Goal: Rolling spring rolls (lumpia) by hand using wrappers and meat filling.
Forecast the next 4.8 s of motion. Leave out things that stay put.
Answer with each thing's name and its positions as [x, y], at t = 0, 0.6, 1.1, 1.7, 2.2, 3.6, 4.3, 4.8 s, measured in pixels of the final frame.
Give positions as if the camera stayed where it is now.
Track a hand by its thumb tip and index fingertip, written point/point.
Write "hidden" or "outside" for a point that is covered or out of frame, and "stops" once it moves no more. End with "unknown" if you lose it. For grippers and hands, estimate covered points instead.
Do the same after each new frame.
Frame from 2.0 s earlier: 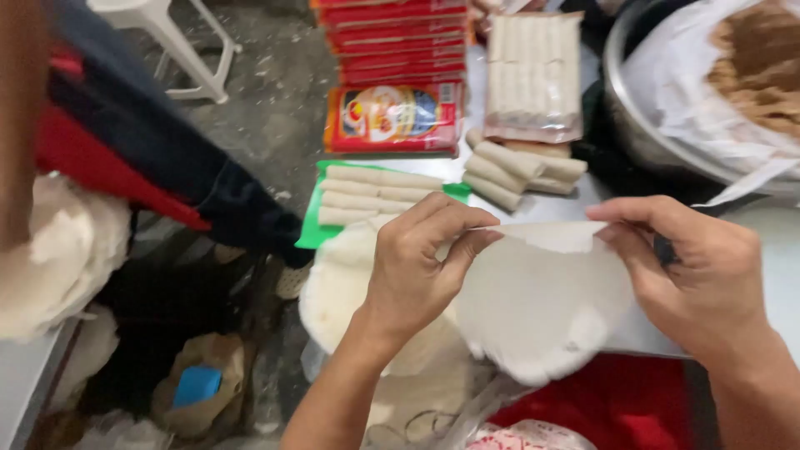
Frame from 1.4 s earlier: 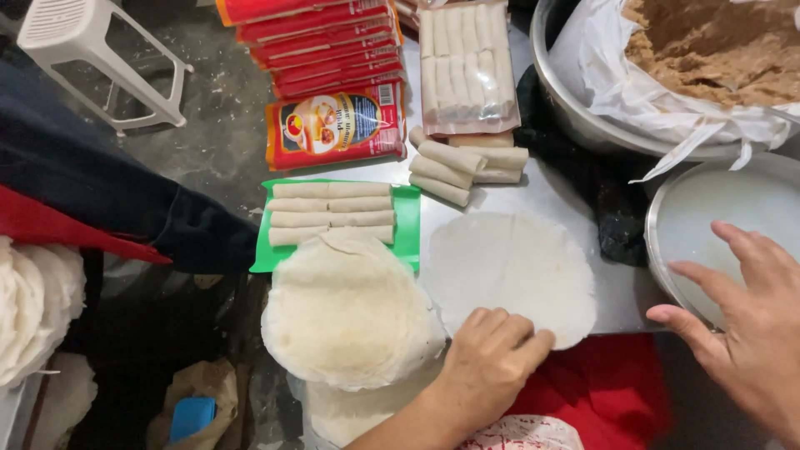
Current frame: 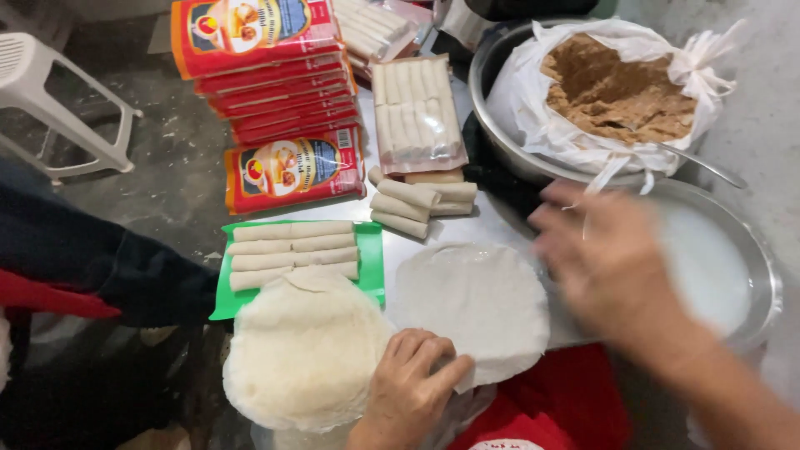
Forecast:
metal fork: [698, 161] [681, 57] [647, 95] [636, 93] [667, 94] [509, 342] [509, 343] [493, 320]
dollop of brown meat filling: hidden hidden hidden hidden [615, 81] [471, 340] stops
left hand: [452, 353]/[462, 364] [451, 351]/[468, 360] [445, 349]/[467, 358] [446, 351]/[467, 359] [496, 374]/[466, 373] [447, 358]/[457, 370] stops
right hand: [543, 248]/[538, 222] [714, 54]/[712, 64] [697, 85]/[695, 88] [635, 97]/[646, 85] [724, 107]/[702, 91] [589, 359]/[547, 334] [585, 358]/[548, 335] [559, 350]/[522, 321]

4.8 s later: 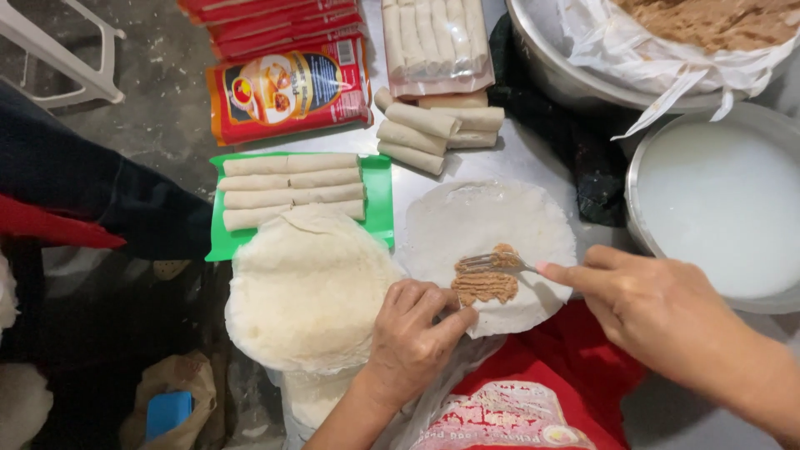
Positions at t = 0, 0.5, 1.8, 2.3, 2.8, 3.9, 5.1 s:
thin round wrapper made into a spring roll: [489, 255] [495, 246] [483, 232] [474, 231] [465, 230] [473, 219] [477, 198]
metal fork: [512, 265] outside [757, 37] stops
left hand: [462, 304]/[468, 319] [474, 279]/[468, 280] [487, 264]/[481, 263] [460, 271]/[491, 259] [432, 267]/[437, 274] [463, 245]/[454, 251] [445, 203]/[448, 209]
right hand: [583, 298]/[544, 266] outside [513, 258]/[501, 257] [514, 258]/[503, 250] [518, 270]/[460, 261] [488, 241]/[486, 248] [507, 194]/[492, 201]

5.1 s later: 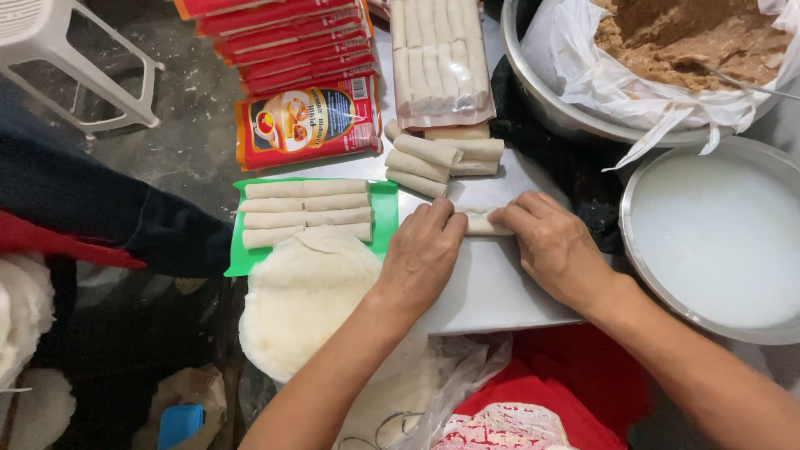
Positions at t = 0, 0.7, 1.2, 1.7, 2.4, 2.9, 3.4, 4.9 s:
thin round wrapper made into a spring roll: [481, 222] [483, 205] [514, 310] [506, 301] [497, 289] [494, 264] [500, 258] [500, 257]
left hand: [450, 227]/[453, 233] [458, 212]/[462, 195] [477, 315]/[491, 293] [412, 318]/[412, 285] [424, 312]/[427, 292] [464, 283]/[469, 272] [473, 264]/[486, 264] [433, 273]/[446, 259]
right hand: [509, 219]/[495, 225] [492, 216]/[488, 200] [522, 362]/[484, 322] [442, 251]/[450, 210] [465, 306]/[469, 249] [514, 263]/[502, 242] [523, 260]/[505, 255] outside

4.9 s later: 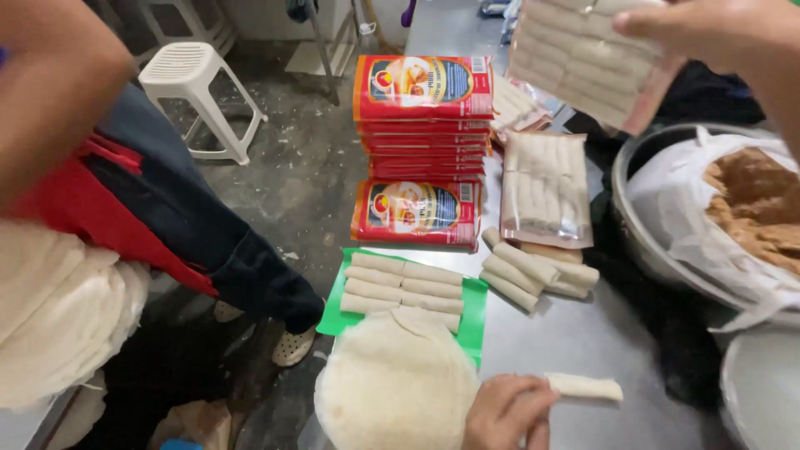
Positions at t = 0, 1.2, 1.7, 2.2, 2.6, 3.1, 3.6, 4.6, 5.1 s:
thin round wrapper made into a spring roll: [582, 387] [582, 387] [582, 387] [582, 387] [578, 395] [588, 415] [551, 429] [548, 432] [565, 442]
clear-backed red packet of spring rolls: [590, 53] [460, 405] [443, 401] [402, 391] [410, 392] [427, 396] [439, 400] [506, 417] [556, 444]
pale spring roll: hidden [494, 410] [512, 409] [575, 320] [577, 311] stops
left hand: [537, 400]/[555, 390] [467, 422]/[441, 371] [450, 417]/[420, 370] [409, 407]/[372, 363] [417, 406]/[384, 361] [432, 412]/[399, 360] [445, 418]/[412, 365] [498, 429]/[475, 372] [530, 437]/[525, 393]
right hand: [628, 24]/[643, 39] [542, 445]/[528, 421] [552, 425]/[539, 398] [612, 315]/[605, 314] [613, 399]/[600, 370] [611, 443]/[614, 424] outside/[575, 439] outside/[660, 439] outside/[661, 429]

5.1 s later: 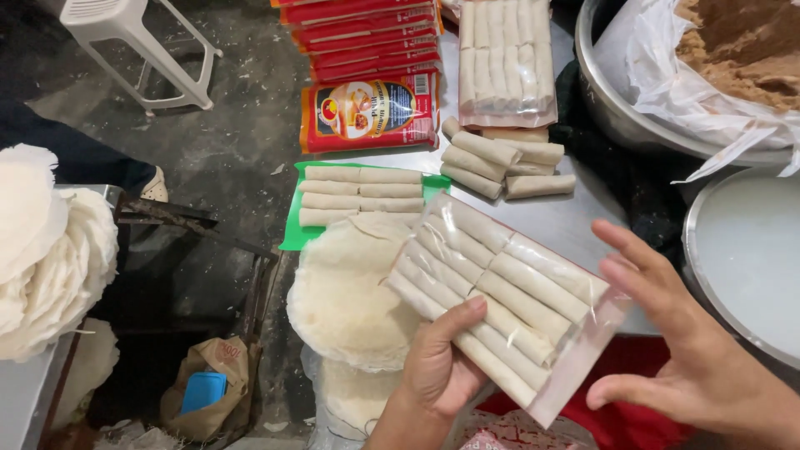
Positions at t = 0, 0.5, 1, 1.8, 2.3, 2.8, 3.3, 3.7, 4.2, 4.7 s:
clear-backed red packet of spring rolls: [500, 300] [557, 273] [571, 260] [599, 260] [629, 171] [572, 294] [549, 313] [542, 352] [503, 333] [493, 331]
left hand: [485, 303]/[485, 270] [505, 297]/[530, 321] [538, 241]/[536, 234] [587, 241]/[590, 241] [570, 209]/[579, 199] [538, 438]/[554, 395] [467, 353]/[466, 290] [492, 344]/[487, 304] [403, 336]/[421, 285] [410, 323]/[403, 275]
right hand: [591, 398]/[597, 266] [607, 246]/[600, 245] [614, 251]/[613, 214] [643, 267]/[657, 185] [637, 273]/[546, 267] [656, 266]/[529, 259] [659, 273]/[520, 285] [636, 288]/[527, 319] [578, 352]/[547, 304] [567, 342]/[545, 285]

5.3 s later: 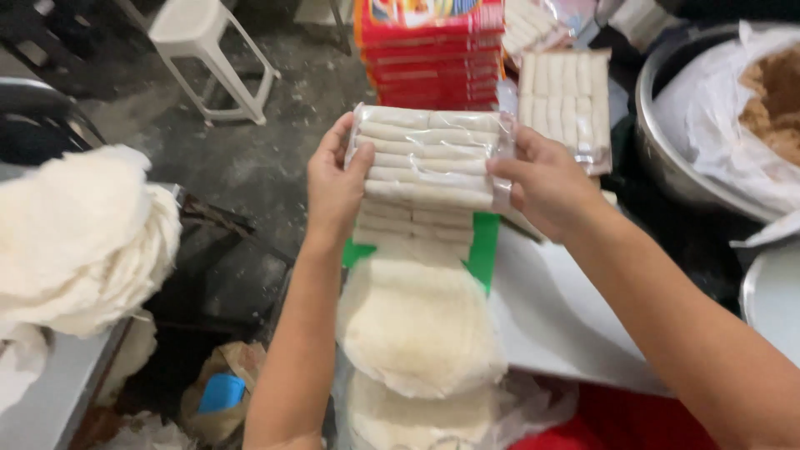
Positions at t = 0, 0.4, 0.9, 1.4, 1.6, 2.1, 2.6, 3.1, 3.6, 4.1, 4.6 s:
clear-backed red packet of spring rolls: [431, 157] [424, 142] stops
stack of round wrappers: [419, 321] [419, 321] [407, 315] [411, 303] [414, 303] [419, 305] [421, 306] [417, 321] [425, 318] [432, 308] [400, 282]
thin round wrapper: hidden hidden hidden hidden hidden hidden hidden [418, 287] [437, 275] [436, 292] [630, 322]
left hand: [372, 147]/[354, 114] [368, 146]/[346, 116] [352, 353]/[355, 350] [352, 328]/[362, 335] [365, 335]/[377, 336] [381, 338]/[382, 332] [404, 340]/[378, 340] [371, 334]/[372, 306] [353, 301]/[363, 293] [370, 262]/[371, 262] [359, 250]/[338, 230]
right hand: [476, 166]/[478, 130] [482, 177]/[494, 127] [431, 355]/[418, 343] [361, 346]/[373, 333] [369, 337]/[378, 334] [383, 343]/[385, 318] [398, 332]/[385, 324] [416, 301]/[406, 296] [486, 275]/[474, 258] [490, 260]/[479, 253] [633, 278]/[617, 274]

